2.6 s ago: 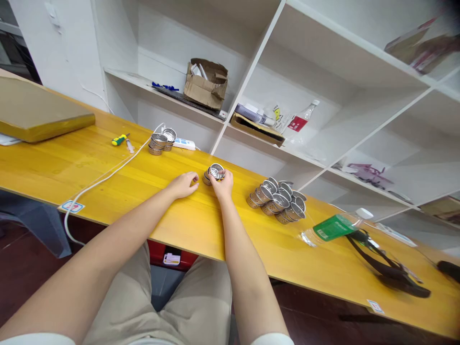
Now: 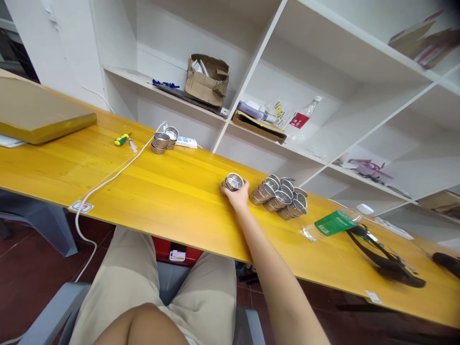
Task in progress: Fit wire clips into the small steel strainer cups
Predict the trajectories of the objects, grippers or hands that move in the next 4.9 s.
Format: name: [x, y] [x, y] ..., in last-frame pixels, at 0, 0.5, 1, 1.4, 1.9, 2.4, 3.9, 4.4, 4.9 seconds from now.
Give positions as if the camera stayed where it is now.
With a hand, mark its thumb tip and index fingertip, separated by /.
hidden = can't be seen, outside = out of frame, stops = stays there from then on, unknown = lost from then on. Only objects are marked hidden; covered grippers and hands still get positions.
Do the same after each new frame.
stack of steel strainer cups: [233, 183] [274, 207] stops
short stack of steel strainer cups: [160, 143] [160, 143] [160, 143] [162, 139] [197, 166] [210, 175] [191, 169] stops
right hand: [222, 187]/[241, 180] [263, 209]/[283, 206] unknown

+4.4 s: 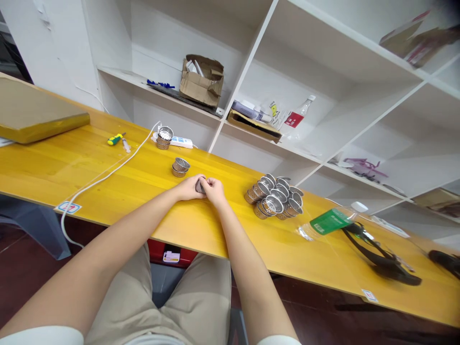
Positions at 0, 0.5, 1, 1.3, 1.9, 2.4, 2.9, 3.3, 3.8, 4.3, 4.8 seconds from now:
small steel strainer cup: [201, 186] [201, 184] [197, 185] [196, 185] [211, 178] [211, 178] [211, 178] [211, 178] [209, 179] hidden hidden
small steel strainer cup: hidden hidden hidden hidden [202, 176] [205, 181] [203, 182] [195, 170] [193, 168] [196, 175] [192, 177]
left hand: [206, 196]/[207, 182] [203, 194]/[203, 175] [197, 173]/[195, 162] [187, 170]/[182, 167] [199, 185]/[205, 167] [202, 187]/[207, 174] [203, 187]/[209, 174] [203, 177]/[197, 161] [200, 172]/[194, 160] [200, 183]/[199, 170] [194, 184]/[196, 172]
right hand: [200, 177]/[208, 187] [220, 173]/[218, 181] [216, 184]/[216, 186] [196, 186]/[199, 187] [205, 176]/[209, 174] [208, 179]/[209, 179] [208, 171]/[212, 184] [229, 169]/[225, 175] [211, 177]/[213, 181] [215, 175]/[214, 179] [219, 178]/[216, 181]

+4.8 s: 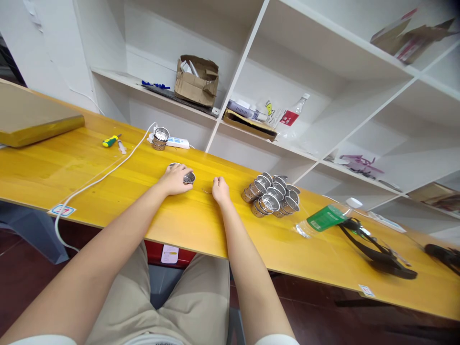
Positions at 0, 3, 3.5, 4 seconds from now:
left hand: [190, 185]/[193, 172] [179, 170]/[178, 171] stops

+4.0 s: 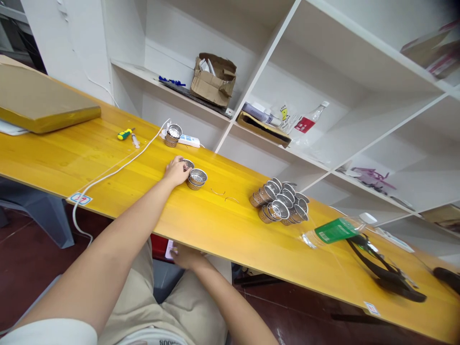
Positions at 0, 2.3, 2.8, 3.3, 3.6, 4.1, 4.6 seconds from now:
left hand: [191, 168]/[187, 171] [191, 168]/[184, 170] [191, 168]/[184, 170] [191, 168]/[184, 170] [191, 169]/[185, 170] [181, 163]/[182, 165] [184, 162]/[182, 166]

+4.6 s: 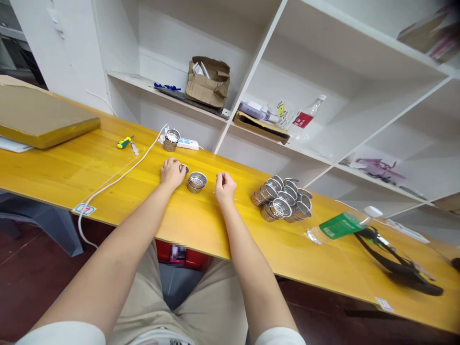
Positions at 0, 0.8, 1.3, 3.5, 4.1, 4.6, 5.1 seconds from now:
left hand: [184, 167]/[181, 171] [186, 163]/[181, 169] [204, 171]/[204, 172] [207, 178]/[207, 158] stops
right hand: [219, 175]/[216, 180] [216, 172]/[214, 179] [213, 166]/[208, 167] unknown

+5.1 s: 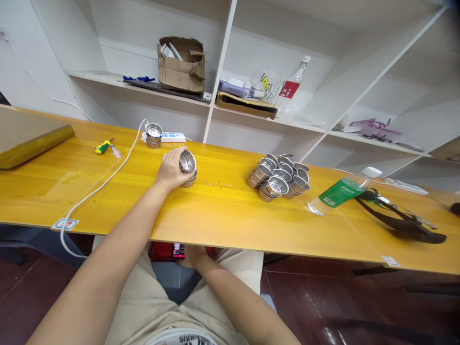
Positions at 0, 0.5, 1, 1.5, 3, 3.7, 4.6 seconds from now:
short stack of steel strainer cups: hidden hidden hidden hidden hidden [169, 163] [170, 173]
small steel strainer cup: [187, 162] [190, 165] [193, 166] [196, 171] [180, 158] [189, 174] [189, 174]
left hand: [193, 171]/[187, 149] [195, 172]/[191, 152] [192, 171]/[196, 156] [197, 174]/[202, 161] [190, 164]/[176, 148] [177, 166]/[169, 160] [154, 156]/[148, 162]
right hand: [180, 261]/[182, 239] [165, 231]/[171, 236] [187, 174]/[191, 181] [199, 157]/[203, 167] [223, 174]/[222, 176] [221, 172]/[219, 173] [237, 172]/[235, 170]

